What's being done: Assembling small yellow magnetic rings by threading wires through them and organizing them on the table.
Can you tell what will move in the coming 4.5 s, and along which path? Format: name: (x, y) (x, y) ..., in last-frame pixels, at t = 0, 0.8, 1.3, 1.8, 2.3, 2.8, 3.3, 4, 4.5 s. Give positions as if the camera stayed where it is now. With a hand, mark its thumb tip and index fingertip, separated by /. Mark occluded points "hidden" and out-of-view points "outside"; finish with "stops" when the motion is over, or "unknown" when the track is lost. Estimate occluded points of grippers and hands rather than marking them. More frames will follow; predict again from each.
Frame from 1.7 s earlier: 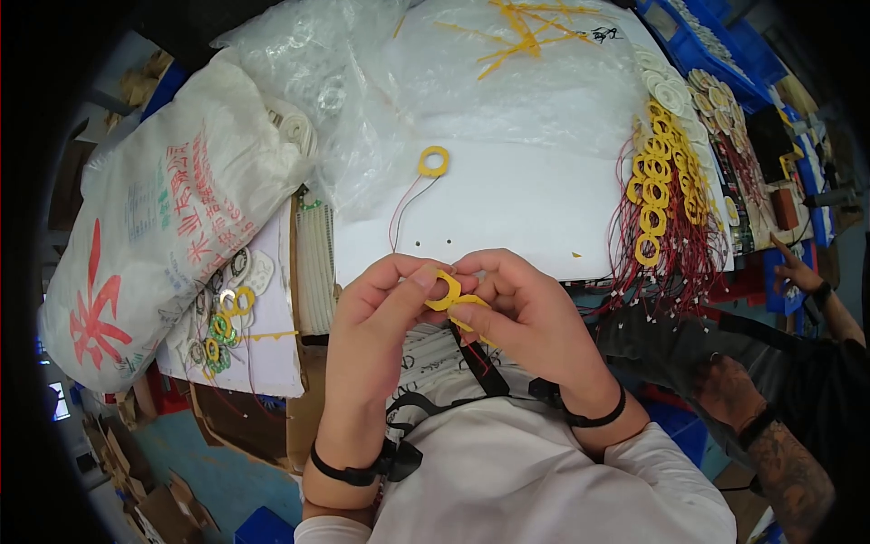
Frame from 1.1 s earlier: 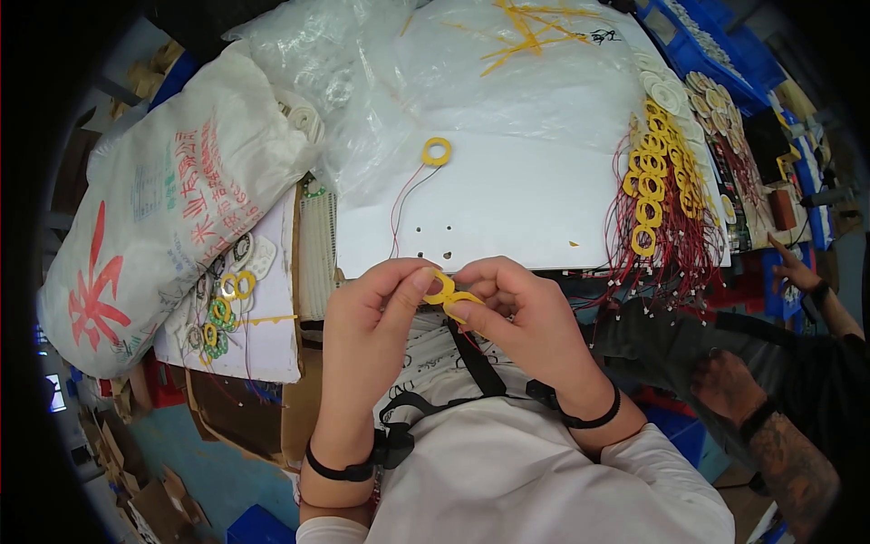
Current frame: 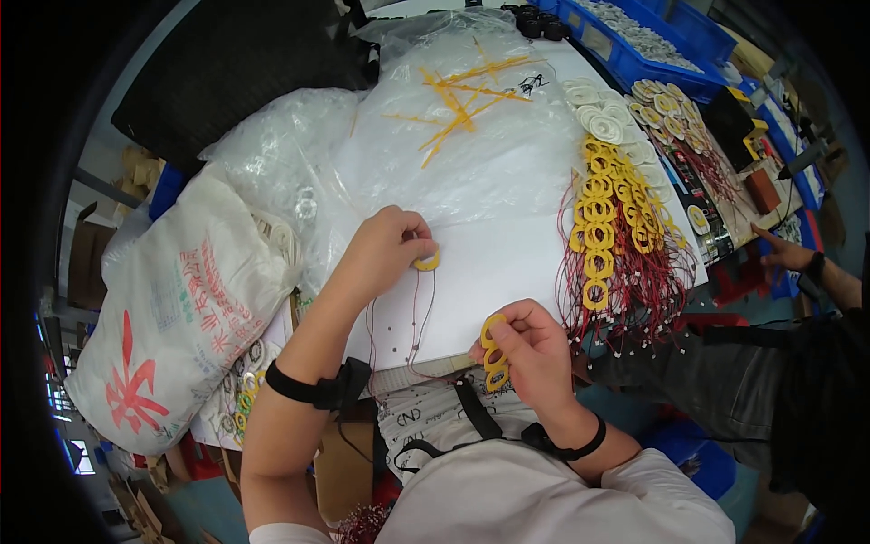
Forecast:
yellow ring with wires: (495, 329) (475, 350) (462, 361) (462, 364) (453, 335) (447, 334) (444, 342) (437, 345) (423, 364)
yellow ring with wires: (495, 358) (486, 376) (477, 385) (478, 392) (467, 365) (464, 363) (464, 370) (456, 372) (450, 383)
yellow ring: (496, 379) (497, 398) (492, 405) (493, 416) (479, 392) (480, 391) (479, 396) (471, 396) (473, 402)
clear plastic ring cover: hidden hidden hidden (413, 257) (438, 339) (440, 338) (439, 345) (429, 350) (418, 363)
left hand: (429, 249)/(422, 243) (430, 181)/(431, 167) (415, 181)/(409, 174) (405, 247)/(400, 245) (429, 336)/(439, 313) (424, 349)/(437, 319) (432, 359)/(442, 322) (422, 372)/(419, 331) (410, 379)/(408, 341)
right hand: (498, 325)/(497, 322) (480, 344)/(476, 342) (465, 357)/(463, 359) (464, 370)/(449, 355) (469, 361)/(455, 324) (463, 355)/(457, 320) (463, 360)/(453, 327) (456, 362)/(444, 330) (448, 378)/(435, 336)

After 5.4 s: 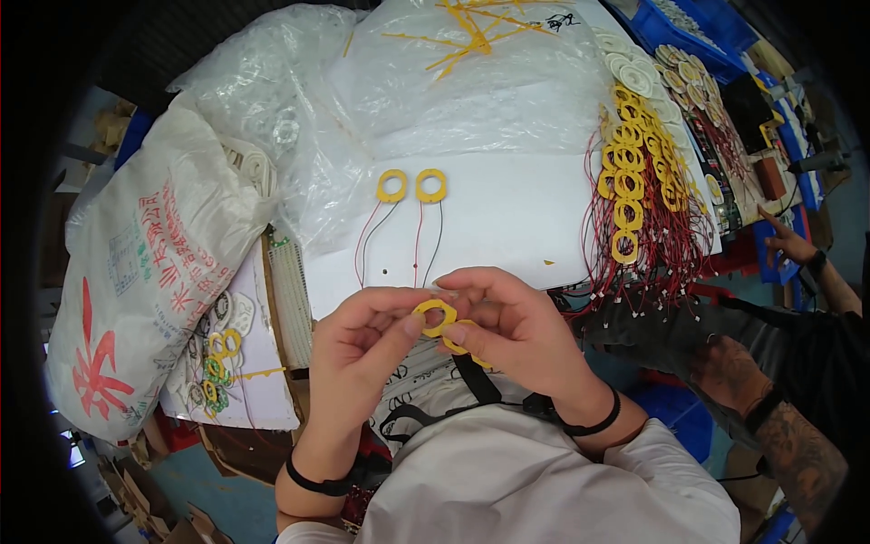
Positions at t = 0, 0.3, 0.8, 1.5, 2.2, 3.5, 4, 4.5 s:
yellow ring with wires: (434, 318) (434, 309) (435, 281) (478, 194) (481, 176) stops
yellow ring with wires: (461, 337) (463, 329) (463, 303) (530, 301) (661, 357) (600, 338) (573, 340) (538, 335)
yellow ring: (485, 358) (486, 351) (485, 321) (552, 344) (645, 375) (588, 359) (569, 358) (545, 356)
clear plastic ring cover: (432, 320) (433, 310) (431, 281) (463, 198) (471, 181) hidden hidden hidden
left hand: (416, 321)/(425, 297) (421, 308)/(424, 286) (414, 275)/(417, 253) (461, 189)/(462, 179) (467, 170)/(466, 161) (467, 124)/(470, 110) (469, 106)/(480, 97) (458, 229)/(470, 205)
right hand: (459, 330)/(444, 284) (457, 326)/(446, 284) (482, 315)/(488, 297) (538, 303)/(549, 291) (666, 355)/(644, 341) (607, 344)/(606, 325) (577, 344)/(584, 327) (533, 319)/(533, 304)

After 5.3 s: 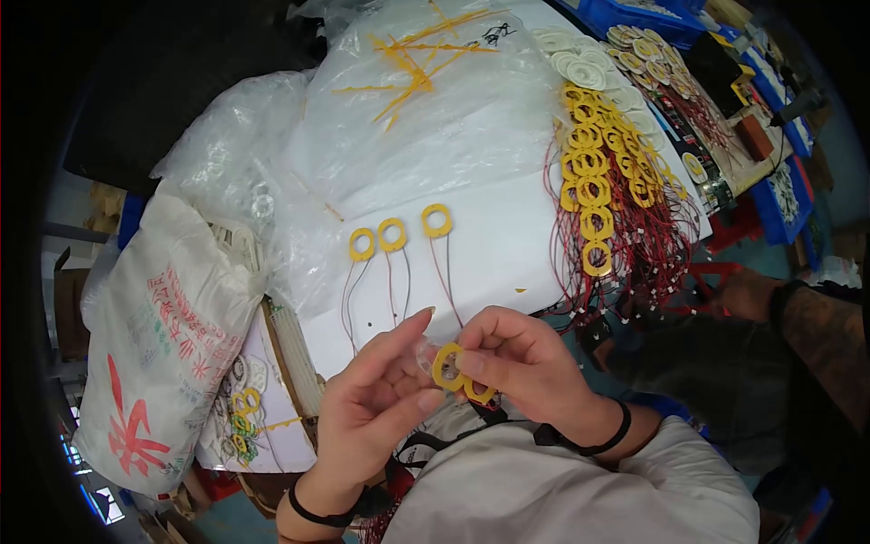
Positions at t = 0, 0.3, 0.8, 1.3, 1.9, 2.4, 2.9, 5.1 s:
yellow ring with wires: (450, 366) (441, 386) (428, 405) (427, 385) (425, 392) (424, 382) (420, 381) (476, 214)
yellow ring: (478, 388) (467, 402) (458, 415) (459, 409) (458, 409) (454, 398) (455, 396) (629, 525)
clear plastic ring cover: (430, 359) (426, 376) (417, 394) (411, 390) (422, 391) (424, 384) (422, 383) hidden
left hand: (439, 398)/(431, 319) (433, 406)/(423, 344) (413, 424)/(411, 366) (392, 406)/(401, 357) (407, 412)/(413, 365) (407, 392)/(414, 358) (408, 384)/(416, 359) (471, 197)/(464, 193)
right hand: (469, 362)/(463, 355) (458, 377)/(455, 371) (449, 396)/(444, 389) (448, 384)/(447, 376) (443, 388)/(446, 378) (440, 382)/(451, 370) (437, 381)/(448, 372) (643, 506)/(626, 522)

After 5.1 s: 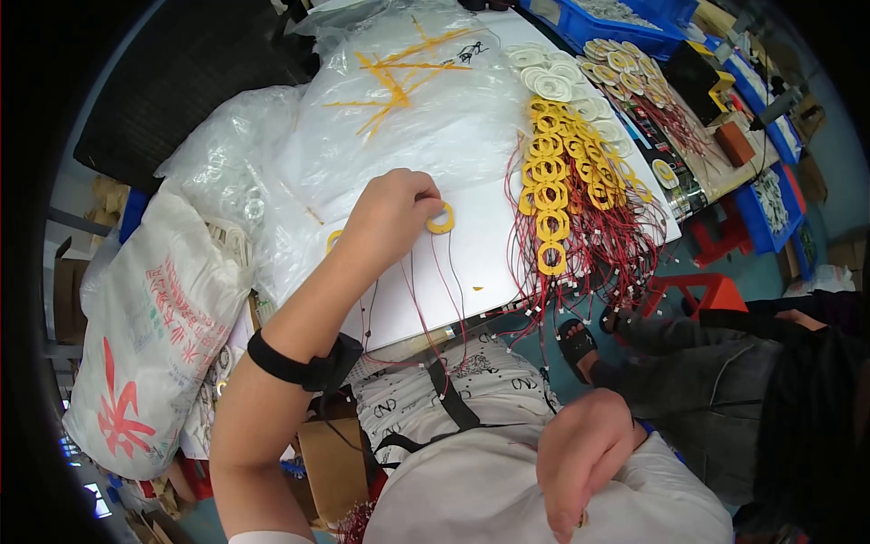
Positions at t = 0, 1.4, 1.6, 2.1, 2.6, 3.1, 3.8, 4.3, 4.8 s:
yellow ring: (582, 518) (475, 423) (463, 398) (412, 381) (401, 362) (390, 378) (395, 381) (389, 381) (378, 387)
clear plastic ring cover: hidden (405, 243) (394, 329) (389, 381) (389, 370) (384, 375) (390, 378) (387, 382) (376, 388)
left hand: (437, 204)/(432, 200) (398, 237)/(399, 237) (371, 332)/(379, 327) (399, 404)/(370, 346) (394, 397)/(380, 349) (393, 401)/(369, 356) (397, 403)/(379, 360) (391, 396)/(384, 366) (376, 389)/(375, 369)
right hand: (597, 499)/(577, 514) (487, 431)/(461, 419) (471, 408)/(451, 389) (426, 382)/(418, 360) (416, 362)/(408, 342) (405, 376)/(400, 358) (408, 382)/(406, 359) (406, 383)/(402, 353) (400, 394)/(397, 375)

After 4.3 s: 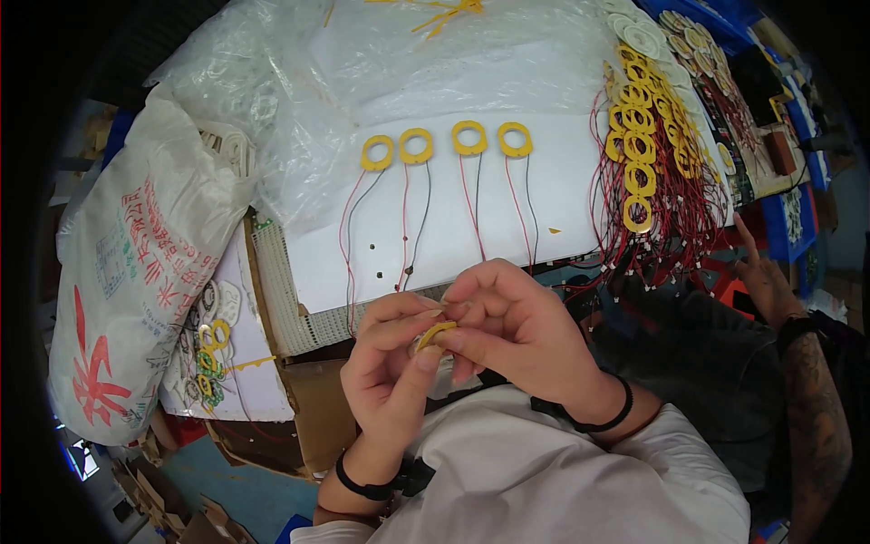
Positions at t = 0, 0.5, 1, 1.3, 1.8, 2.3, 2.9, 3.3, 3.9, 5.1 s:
yellow ring: (435, 336) (419, 343) (452, 356) (468, 365) (438, 355) (470, 374) (485, 341) (477, 339) (468, 340) (724, 323)
clear plastic ring cover: (432, 337) (417, 345) (448, 352) hidden hidden hidden hidden hidden hidden hidden
white plastic disc housing: hidden hidden hidden hidden hidden (241, 210) (468, 326) (462, 327) (460, 338) (721, 322)
left hand: (437, 356)/(433, 318) (417, 346)/(419, 321) (431, 365)/(444, 332) (223, 171)/(240, 140) (212, 163)/(210, 163) (205, 239)/(204, 218) (460, 364)/(455, 310) (453, 365)/(447, 308) (460, 369)/(451, 323) (221, 314)/(258, 277)
right hand: (456, 339)/(452, 301) (449, 354)/(444, 329) (481, 350)/(472, 334) (493, 356)/(485, 340) (481, 361)/(472, 347) (492, 368)/(487, 349) (503, 337)/(500, 320) (497, 337)/(494, 321) (486, 339)/(487, 317) (699, 321)/(701, 308)

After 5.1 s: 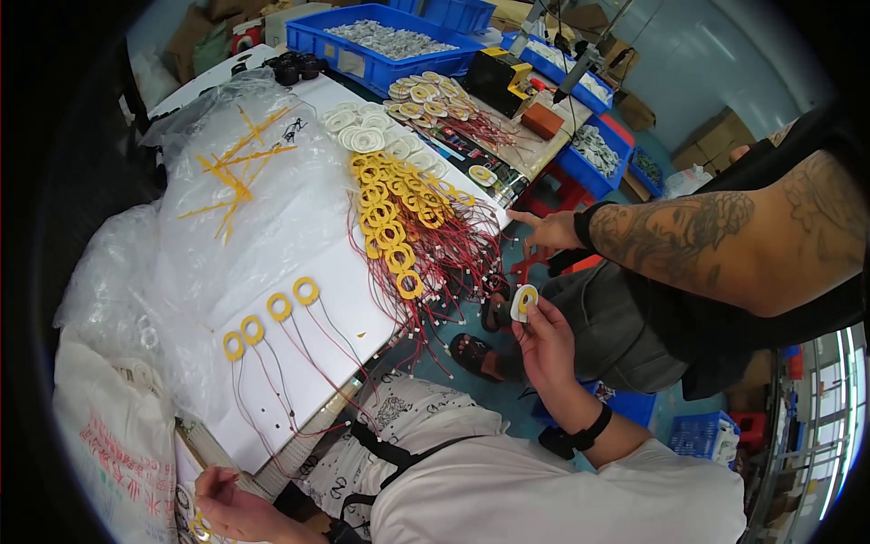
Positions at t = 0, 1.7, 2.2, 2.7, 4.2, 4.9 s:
yellow ring: (526, 302) (498, 164) (494, 170) (494, 170) hidden hidden
white plastic disc housing: (523, 303) (498, 164) (494, 170) (494, 170) hidden hidden
left hand: (197, 501)/(206, 466) (210, 518)/(212, 483) (210, 521)/(210, 484) outside (290, 437)/(299, 384) (139, 466)/(133, 425)
right hand: (533, 308)/(530, 297) (511, 166)/(514, 167) (537, 169)/(538, 173) (551, 216)/(528, 214) (332, 294)/(305, 313) (326, 519)/(311, 505)

